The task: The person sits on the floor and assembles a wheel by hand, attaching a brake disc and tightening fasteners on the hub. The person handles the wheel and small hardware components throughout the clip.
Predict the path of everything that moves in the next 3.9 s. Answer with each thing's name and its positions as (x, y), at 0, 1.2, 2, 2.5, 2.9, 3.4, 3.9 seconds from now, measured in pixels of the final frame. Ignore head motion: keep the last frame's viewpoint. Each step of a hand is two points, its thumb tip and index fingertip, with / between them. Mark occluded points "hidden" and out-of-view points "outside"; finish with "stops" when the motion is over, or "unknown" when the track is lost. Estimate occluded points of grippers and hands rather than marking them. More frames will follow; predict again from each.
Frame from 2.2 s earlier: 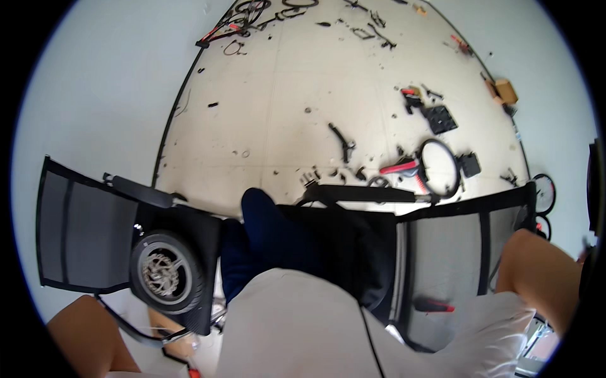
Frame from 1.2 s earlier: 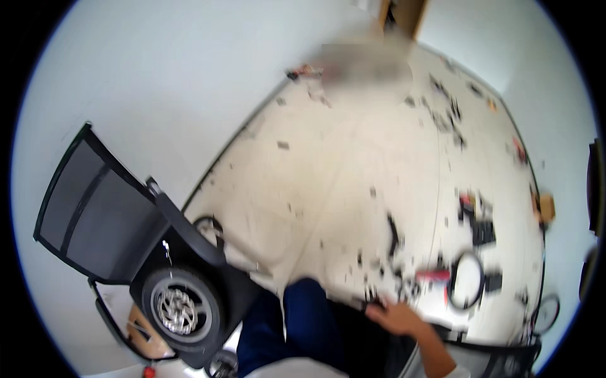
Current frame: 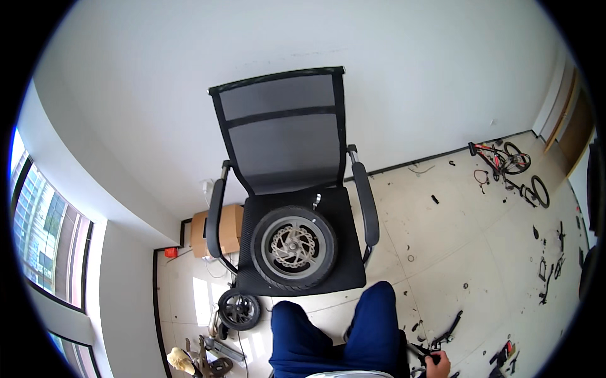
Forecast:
left hand: (262, 370)/(270, 374) outside outside outside outside outside outside
right hand: (429, 355)/(433, 353) (436, 374)/(431, 370) (422, 361)/(418, 359) (418, 358)/(415, 354) (419, 354)/(416, 351) (419, 351)/(418, 348) (405, 356)/(403, 354)

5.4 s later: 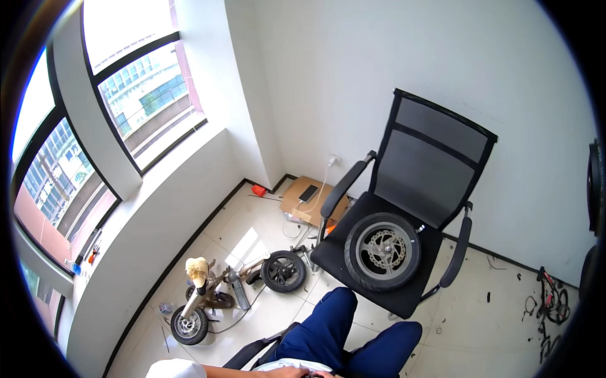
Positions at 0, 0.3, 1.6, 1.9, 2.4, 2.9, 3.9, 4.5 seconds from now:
left hand: (306, 374)/(312, 369) (309, 373)/(315, 367) (291, 369)/(297, 365) outside outside outside outside outside
right hand: outside/(312, 371) outside/(311, 370) outside/(285, 368) outside outside outside (303, 375)/(302, 374) outside

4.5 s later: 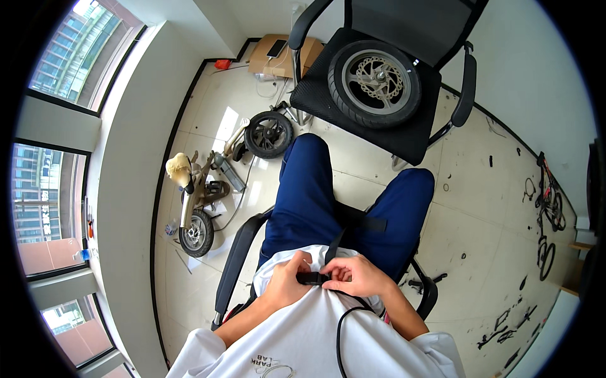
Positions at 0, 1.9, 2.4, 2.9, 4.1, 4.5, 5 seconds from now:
silver brake disc: (379, 77) (379, 77) (379, 77) (379, 77) (378, 90) (378, 92) (379, 95)
left hand: (315, 281)/(308, 260) (275, 220)/(270, 217) (271, 217)/(268, 215) (269, 209)/(266, 208) (363, 95)/(358, 95) stops

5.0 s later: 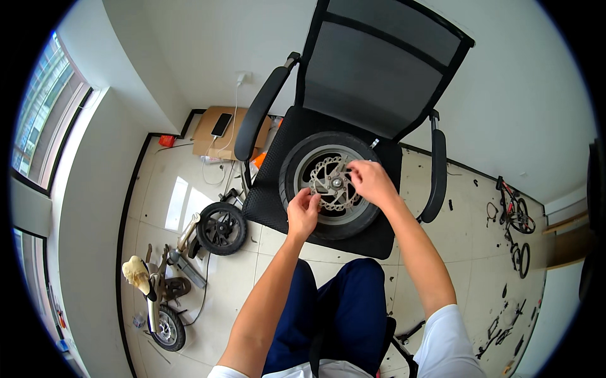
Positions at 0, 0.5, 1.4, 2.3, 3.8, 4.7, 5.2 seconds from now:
black mesh office chair: (350, 127) (350, 127) (350, 127) (350, 127) (390, 199) (381, 190) (383, 189)
silver brake disc: (334, 183) (357, 264) stops
left hand: (318, 195)/(313, 189) (267, 197)/(263, 195) (260, 220)/(249, 224) (260, 226)/(244, 223) (287, 262)/(266, 250) (260, 224)/(242, 220) (264, 225)/(245, 223)
right hand: (351, 174)/(350, 167) (363, 196)/(368, 192) (382, 235)/(386, 235) (377, 234)/(386, 231) (437, 260)/(441, 259) stops

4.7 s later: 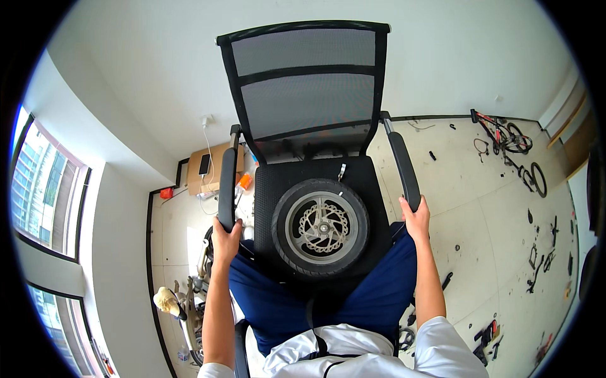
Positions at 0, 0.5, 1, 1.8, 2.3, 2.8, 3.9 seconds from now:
left hand: (239, 220)/(227, 222) (241, 219)/(228, 223) (300, 237)/(290, 226) (306, 243)/(303, 241) stops
right hand: (401, 199)/(408, 202) (403, 198)/(410, 200) (336, 236)/(341, 222) (337, 240)/(345, 210) (331, 249)/(331, 235) (329, 247)/(329, 234) (325, 254)/(329, 227)

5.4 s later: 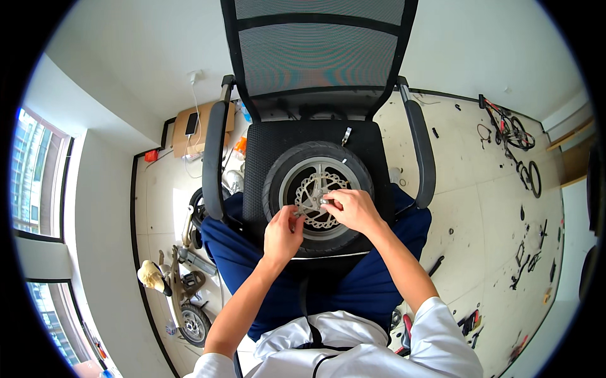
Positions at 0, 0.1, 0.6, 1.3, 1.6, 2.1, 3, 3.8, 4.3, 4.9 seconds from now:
left hand: (302, 218)/(297, 210) (309, 217)/(304, 206) (338, 213)/(331, 191) (331, 222)/(322, 192) (325, 231)/(321, 218) (326, 239)/(320, 222) (339, 244)/(330, 228) (337, 227)/(319, 202) (314, 235)/(301, 212) (314, 235)/(306, 212)
right hand: (324, 205)/(328, 199) (321, 205)/(329, 201) (333, 199)/(343, 196) (342, 197)/(340, 187) (330, 221)/(326, 196) (327, 230)/(325, 198) (327, 231)/(327, 201) (331, 225)/(332, 192) (327, 228)/(324, 194) (326, 219)/(326, 209)

